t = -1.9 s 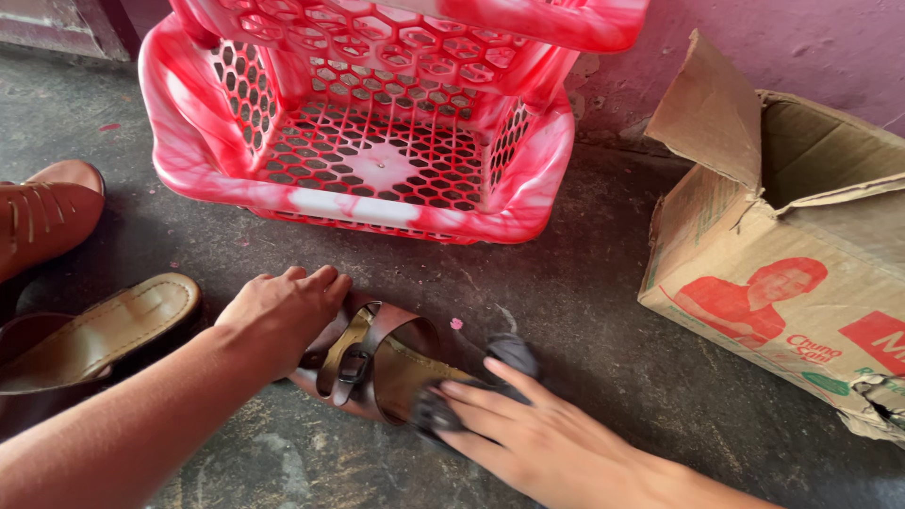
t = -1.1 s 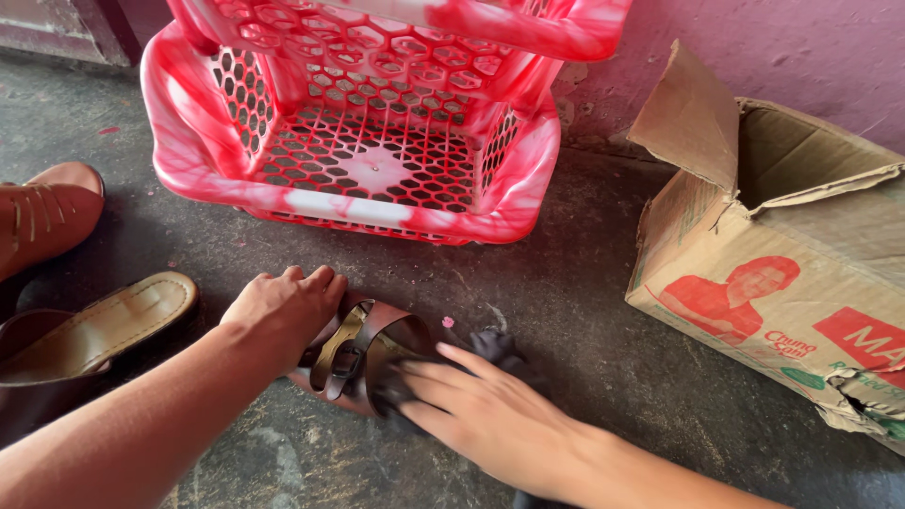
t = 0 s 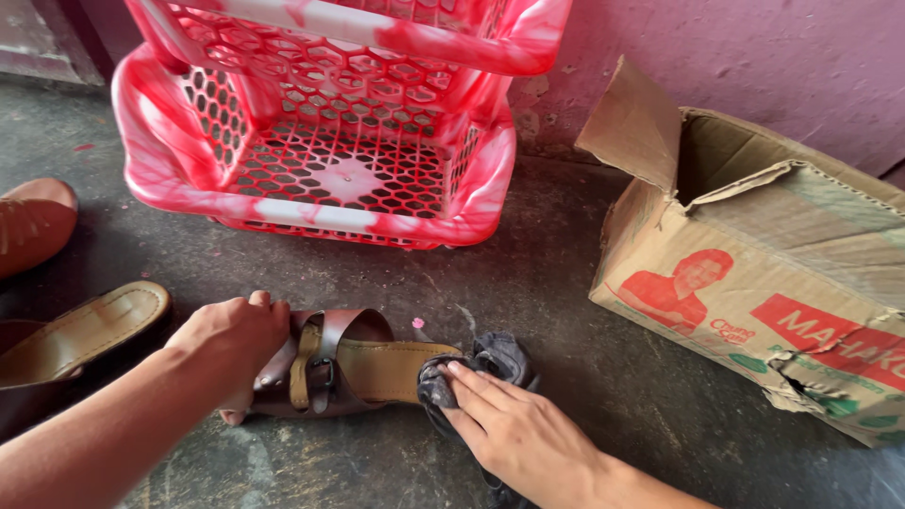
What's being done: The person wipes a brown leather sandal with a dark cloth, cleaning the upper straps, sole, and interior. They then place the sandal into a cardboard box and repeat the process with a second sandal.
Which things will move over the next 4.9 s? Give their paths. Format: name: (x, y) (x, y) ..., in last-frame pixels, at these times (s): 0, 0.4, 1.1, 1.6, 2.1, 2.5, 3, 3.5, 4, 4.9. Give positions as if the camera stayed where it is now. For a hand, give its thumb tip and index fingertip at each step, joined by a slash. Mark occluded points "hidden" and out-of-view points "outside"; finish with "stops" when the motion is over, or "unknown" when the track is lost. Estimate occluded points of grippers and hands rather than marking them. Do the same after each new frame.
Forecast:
dark brown leather buckle sandal: (346, 368) (341, 373) (385, 372) (355, 363) (352, 368) (359, 368) (354, 370) (349, 365) (334, 334) (326, 369)
dark cloth: (481, 379) (454, 385) (472, 393) (460, 362) (456, 361) (432, 375) (447, 405) (482, 393) (363, 368) (362, 360)
left hand: (223, 422)/(269, 308) (238, 466)/(246, 388) (362, 412)/(373, 335) (355, 330)/(337, 323) (352, 338)/(334, 326) (350, 338)/(332, 334) (346, 334)/(332, 308) (348, 333)/(328, 327) (334, 339)/(325, 305) (300, 408)/(331, 317)
right hand: (480, 427)/(450, 390) (461, 439)/(414, 397) (485, 385)/(452, 327) (438, 437)/(409, 395) (383, 467)/(410, 396) (409, 449)/(418, 381) (461, 457)/(427, 427) (423, 442)/(399, 433) (398, 435)/(373, 403) (365, 379)/(378, 379)

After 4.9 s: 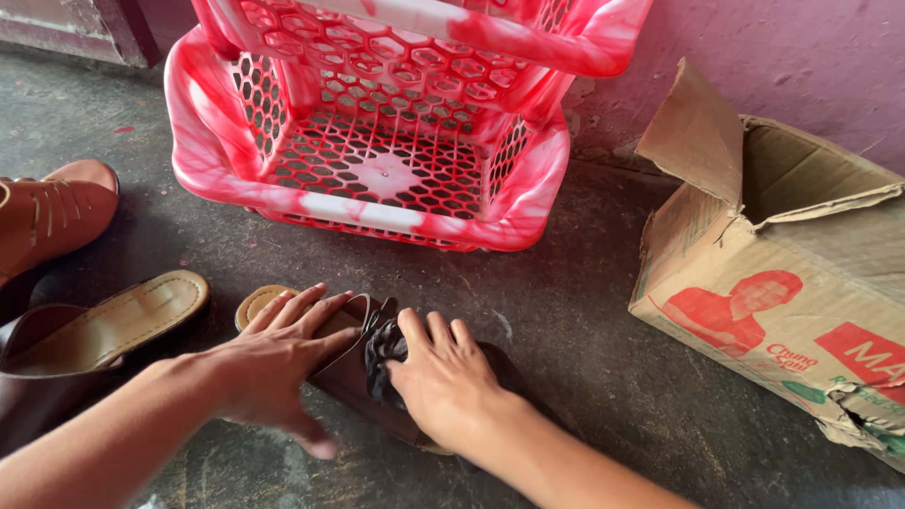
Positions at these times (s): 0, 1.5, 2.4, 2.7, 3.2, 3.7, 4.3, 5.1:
dark brown leather buckle sandal: (356, 368) (399, 364) (401, 337) (375, 369) (362, 360) (346, 381) (349, 399) (376, 312)
dark cloth: (393, 361) (561, 372) (508, 410) (406, 396) (468, 390) (473, 387) (425, 424) (270, 350)
left hand: (330, 407)/(363, 314) (424, 426)/(406, 377) (343, 318)/(391, 324) (318, 310)/(382, 324) (302, 340)/(357, 351) (286, 324)/(353, 344) (308, 291)/(380, 327) (317, 280)/(358, 278)
right hand: (397, 380)/(408, 380) (545, 308)/(534, 321) (374, 395)/(370, 377) (418, 326)/(411, 309) (341, 425)/(345, 402) (342, 366)/(346, 350) (370, 322)/(369, 303) (315, 401)/(299, 365)

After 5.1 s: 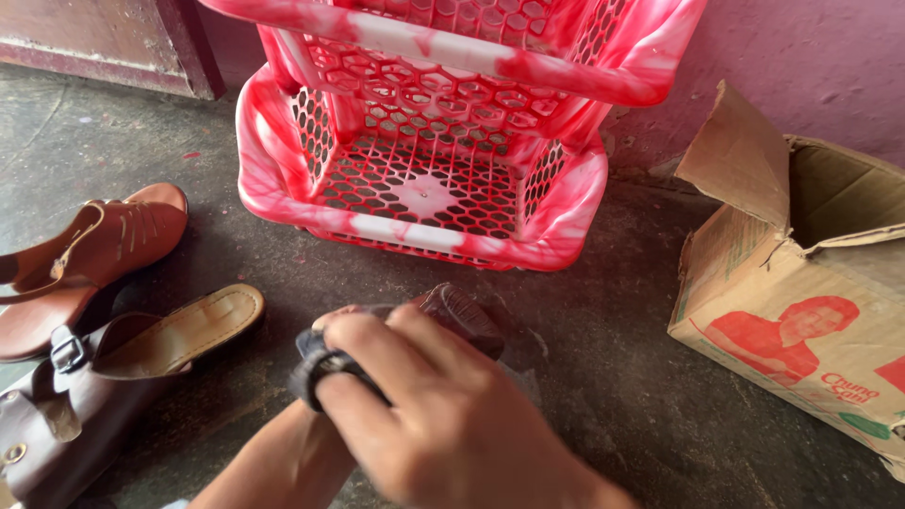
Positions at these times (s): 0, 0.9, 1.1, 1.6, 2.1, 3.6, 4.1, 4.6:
dark brown leather buckle sandal: (417, 332) (406, 343) (397, 345) (426, 364) (398, 368) (387, 389) (379, 348) (363, 344)
dark cloth: (332, 370) (442, 412) (416, 407) (438, 440) (410, 455) (432, 449) (455, 434) (479, 411)
left hand: (363, 301)/(401, 299) (352, 338)/(394, 331) (349, 325)/(387, 327) (415, 330)/(426, 332) (372, 327)/(376, 307) (336, 338)/(390, 363) (421, 391)/(438, 348) (369, 442)/(388, 372)
right hand: (371, 419)/(358, 385) (453, 361)/(452, 345) (428, 374)/(431, 359) (453, 426)/(452, 404) (406, 407)/(404, 389) (442, 427)/(430, 415) (483, 369)/(480, 353) (506, 369)/(470, 335)

